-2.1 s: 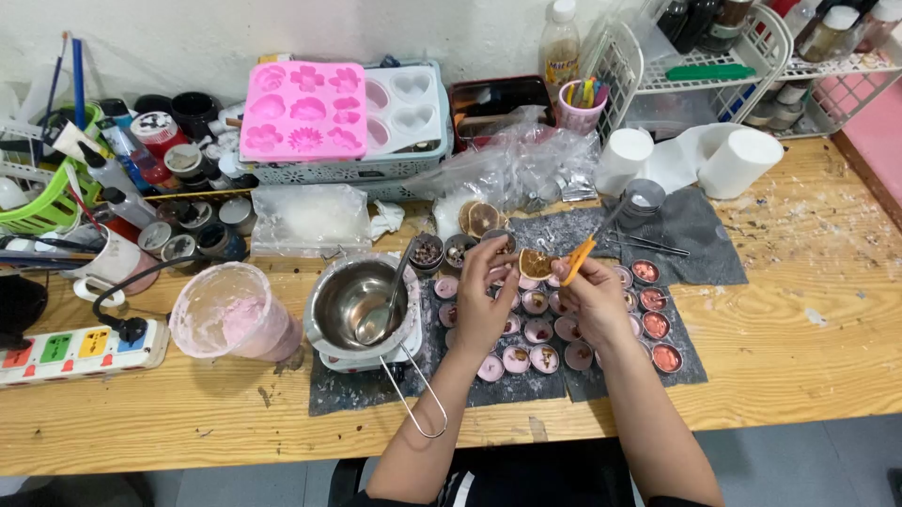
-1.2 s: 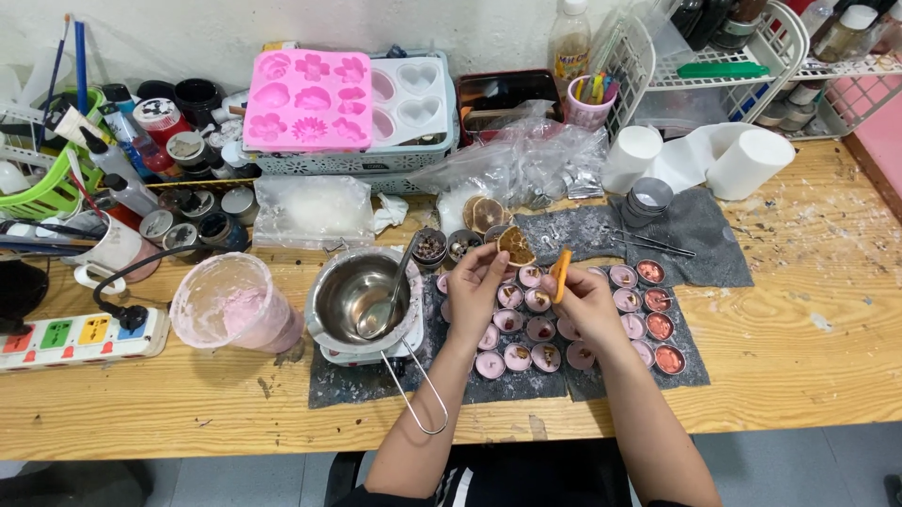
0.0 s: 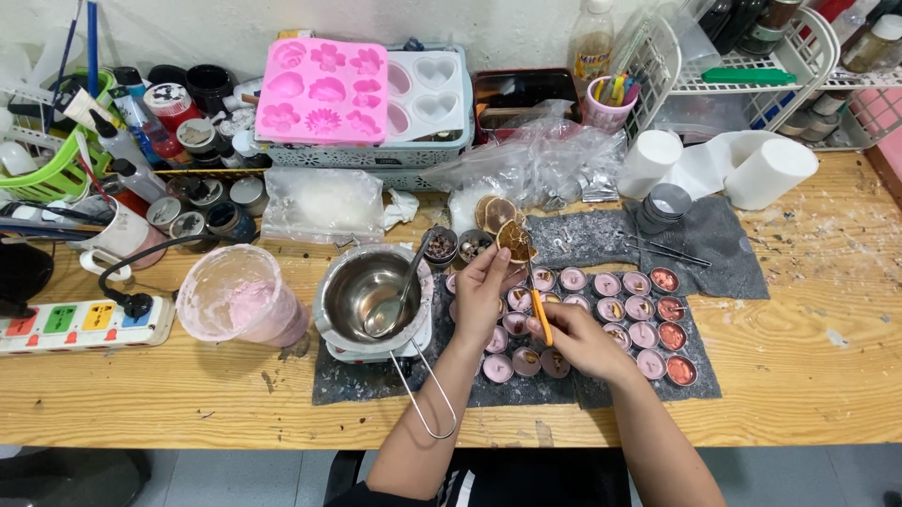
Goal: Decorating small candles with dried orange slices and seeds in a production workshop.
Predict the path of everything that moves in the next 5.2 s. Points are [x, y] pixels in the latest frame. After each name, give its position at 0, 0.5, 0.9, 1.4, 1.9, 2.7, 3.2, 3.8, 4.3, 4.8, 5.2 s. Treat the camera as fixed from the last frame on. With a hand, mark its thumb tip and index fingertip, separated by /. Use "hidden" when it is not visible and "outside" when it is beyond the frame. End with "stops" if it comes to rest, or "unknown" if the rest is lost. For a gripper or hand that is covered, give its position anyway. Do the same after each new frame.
orange-handled scissors: [538, 306] [533, 302] [530, 301] [533, 300] [529, 298] [613, 223] stops
cut dried orange slice: [516, 242] [511, 241] [510, 241] [514, 246] [504, 240] [498, 239] [512, 245] [529, 247] [514, 241] stops
small dried orange piece: hidden hidden hidden hidden hidden hidden [531, 253] [583, 254] [579, 280] [570, 294] [554, 306]
left hand: [504, 253]/[515, 239] [498, 252]/[511, 244] [498, 252]/[514, 243] [504, 255]/[521, 248] [493, 250]/[509, 244] [485, 248]/[499, 242] [498, 254]/[515, 249] [524, 241]/[521, 223] [576, 289]/[576, 276] [528, 323]/[535, 315] [489, 353]/[500, 345]
right hand: [525, 324]/[529, 331] [524, 320]/[518, 331] [522, 324]/[520, 333] [525, 319]/[524, 333] [530, 321]/[534, 345] [619, 240]/[632, 225] [531, 263]/[527, 244] [588, 260]/[588, 251] [584, 294]/[581, 281] [578, 305]/[572, 289] [565, 314]/[564, 301]

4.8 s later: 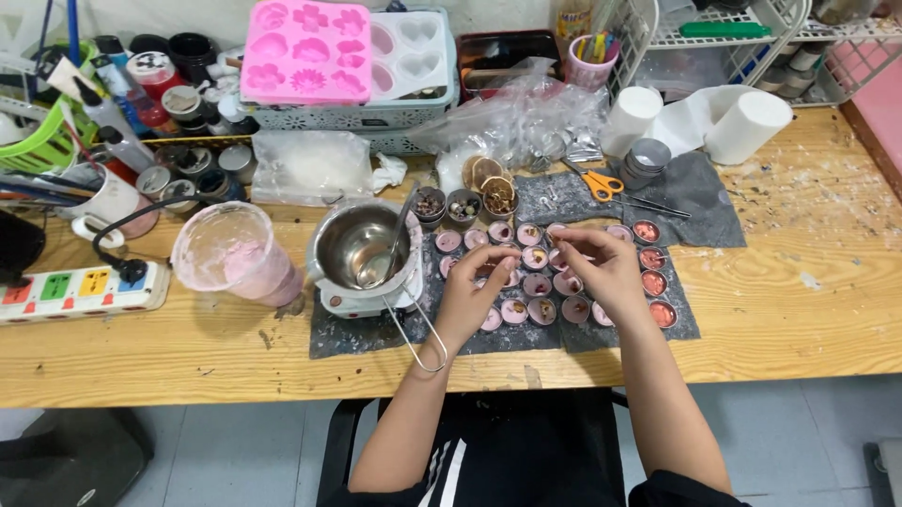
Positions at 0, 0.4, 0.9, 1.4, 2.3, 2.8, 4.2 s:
steel melting pot with wire handle: [362, 246] [361, 242] [369, 245] [375, 248] stops
metal spoon: [388, 256] [388, 256] [393, 263] [396, 271] [388, 279] stops
small dried orange piece: [552, 238] [538, 252] [508, 282] [494, 282] [491, 290] hidden hidden
left hand: [513, 263]/[519, 256] [476, 292]/[487, 286] [477, 310]/[478, 297] [487, 301]/[485, 295] [484, 302]/[481, 290] [484, 300]/[483, 291] [486, 306]/[488, 295]
right hand: [560, 247]/[555, 233] [549, 258]/[548, 247] [517, 281]/[518, 271] [501, 285]/[506, 272] [506, 298]/[497, 288] [505, 304]/[497, 293] [509, 312]/[499, 306]

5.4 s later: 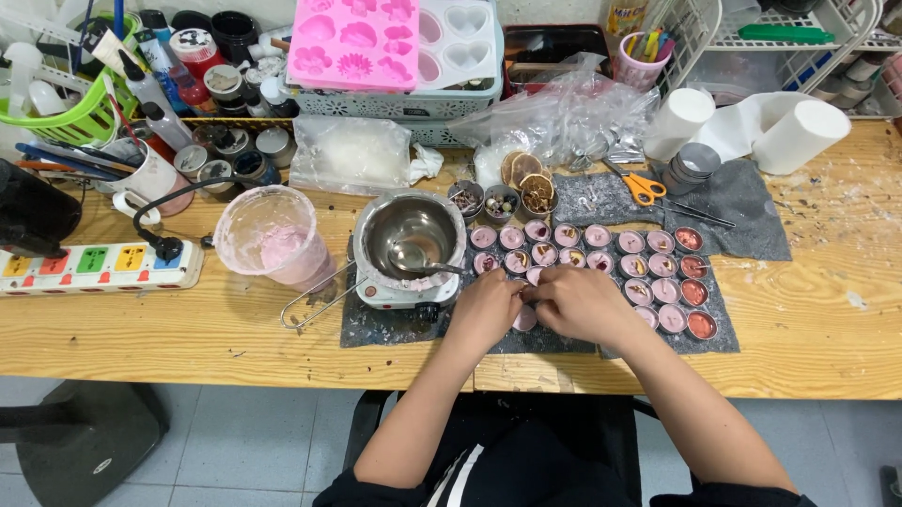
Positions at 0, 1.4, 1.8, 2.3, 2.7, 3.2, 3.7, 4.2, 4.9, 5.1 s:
cut dried orange slice: [537, 193] [537, 193] [537, 193] [537, 193] [537, 193] [537, 193] [537, 193] [532, 184] [564, 207] [562, 210]
left hand: [515, 299]/[518, 292] [517, 295]/[512, 289] [516, 293]/[511, 287] [517, 293]/[514, 286] [517, 293]/[513, 286] [518, 291]/[514, 285] [527, 283]/[522, 265] [546, 243]/[538, 214] [551, 220]/[556, 221] [552, 223]/[553, 226]
right hand: [546, 304]/[536, 297] [544, 306]/[536, 300] [544, 304]/[535, 294] [544, 304]/[530, 296] [544, 305]/[529, 290] [546, 305]/[531, 293] [567, 216]/[566, 203] [544, 179]/[549, 170] [647, 182]/[650, 172] [656, 192]/[659, 192]

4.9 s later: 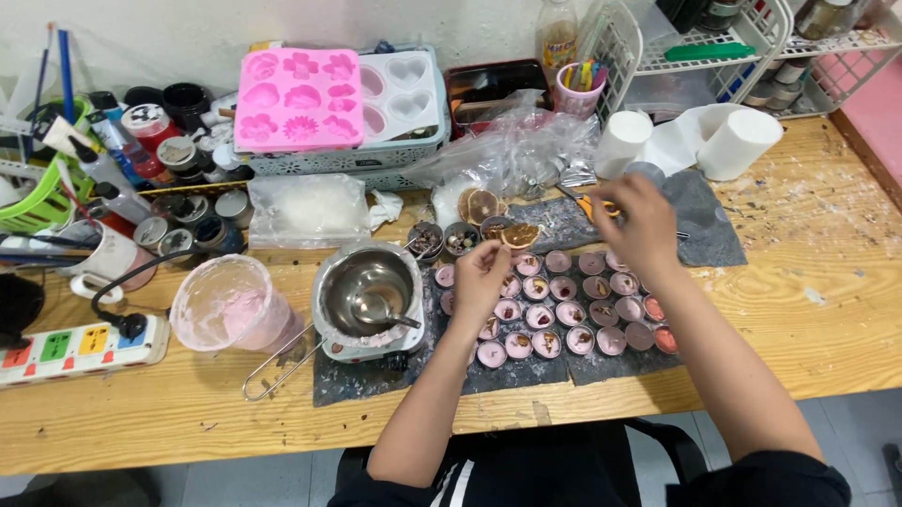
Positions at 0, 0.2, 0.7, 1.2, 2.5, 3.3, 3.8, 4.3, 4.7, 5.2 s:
orange-handled scissors: [588, 204] [589, 205] [600, 204] [593, 281] [541, 293] [544, 293] [599, 284] [584, 208] [582, 207] [566, 203]
cut dried orange slice: [519, 235] [517, 238] [513, 241] [511, 238] [502, 236] stops
left hand: [508, 249]/[515, 249] [510, 252]/[512, 254] [507, 253]/[509, 256] [508, 248]/[510, 246] [506, 243]/[524, 230] [502, 241]/[525, 233] [493, 239]/[513, 228] [497, 241]/[517, 231] [498, 242]/[520, 238] [498, 242]/[520, 237]
right hand: [590, 205]/[590, 196] [607, 209]/[611, 208] [603, 224]/[627, 200] [580, 296]/[580, 299] [530, 313]/[537, 324] [538, 311]/[545, 335] [592, 300]/[598, 316] [597, 215]/[613, 199] [601, 211]/[608, 198] [560, 191]/[568, 184]

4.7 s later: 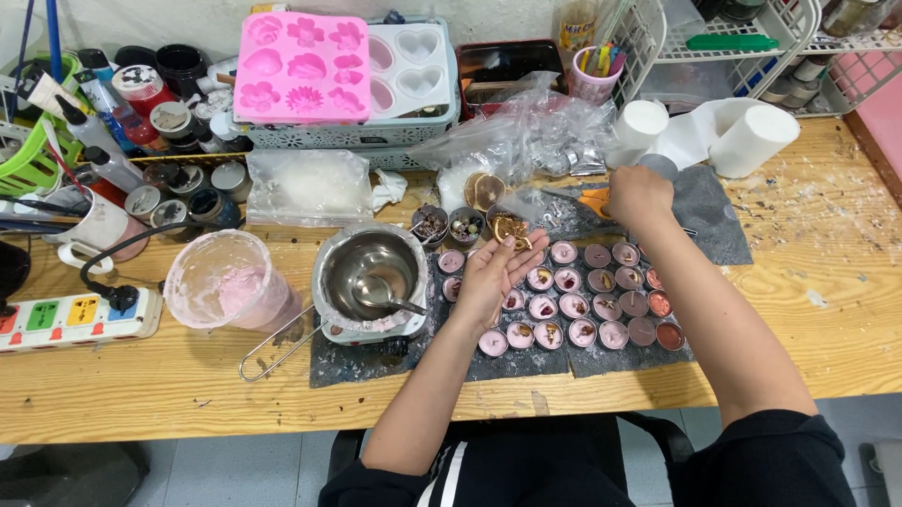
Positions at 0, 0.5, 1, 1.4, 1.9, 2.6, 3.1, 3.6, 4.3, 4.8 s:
cut dried orange slice: [510, 232] [511, 232] [509, 225] [507, 219] hidden hidden hidden [509, 214] stops
small dried orange piece: hidden hidden hidden [601, 230] [622, 244] [640, 234] [635, 242] [627, 262] [664, 263] [687, 260]
small clear plastic bag: [519, 206] [519, 206] [519, 206] [519, 206] [532, 187] [557, 152] [573, 156] hidden hidden hidden
left hand: [508, 237]/[531, 233] [508, 236]/[530, 232] [514, 236]/[527, 244] [502, 225]/[497, 218] [496, 211]/[507, 187] [535, 168]/[535, 158] [562, 173]/[557, 146] [623, 269]/[619, 258] [636, 282]/[637, 269] [620, 286]/[627, 274]
right hand: [612, 207]/[620, 194] [574, 185]/[583, 179] [549, 252]/[546, 239] [607, 237]/[608, 229] [628, 250]/[628, 240] [646, 243]/[645, 234] [644, 246]/[648, 236] [635, 261]/[644, 248] [669, 271]/[669, 258] [696, 264]/[694, 257]

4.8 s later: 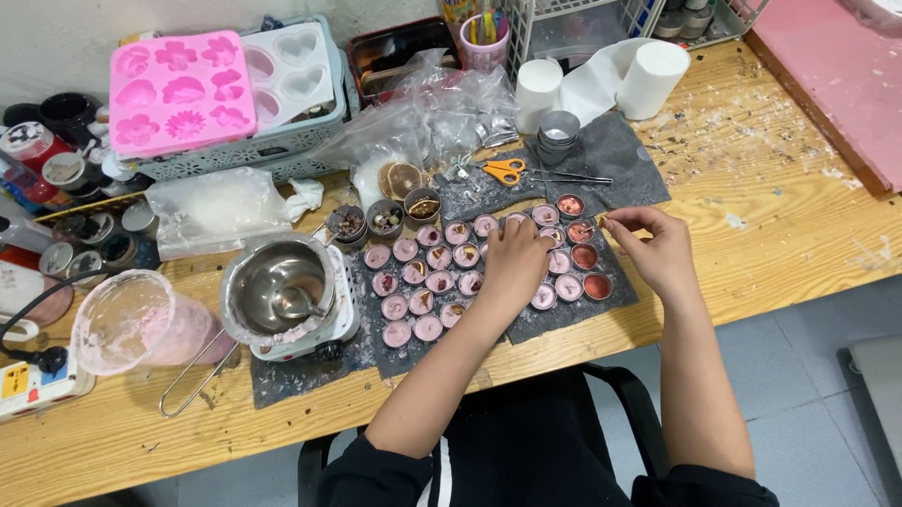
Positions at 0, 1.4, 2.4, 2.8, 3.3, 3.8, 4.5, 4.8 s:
small dried orange piece: [600, 221] [595, 224] [608, 214] [591, 203] [583, 199] [588, 192] [543, 215] [462, 223]
left hand: [544, 260]/[549, 246] [562, 249]/[561, 236] [564, 211]/[575, 207] [562, 207]/[564, 200] [556, 210]/[551, 201] [552, 213]/[546, 204] [441, 268]/[426, 245] [441, 268]/[424, 241]
right hand: [608, 223]/[607, 218] [604, 226]/[606, 220] [616, 216]/[616, 210] [595, 202]/[598, 198] [586, 200]/[588, 198] [591, 196]/[591, 189] [547, 222]/[549, 214] [467, 232]/[465, 221]

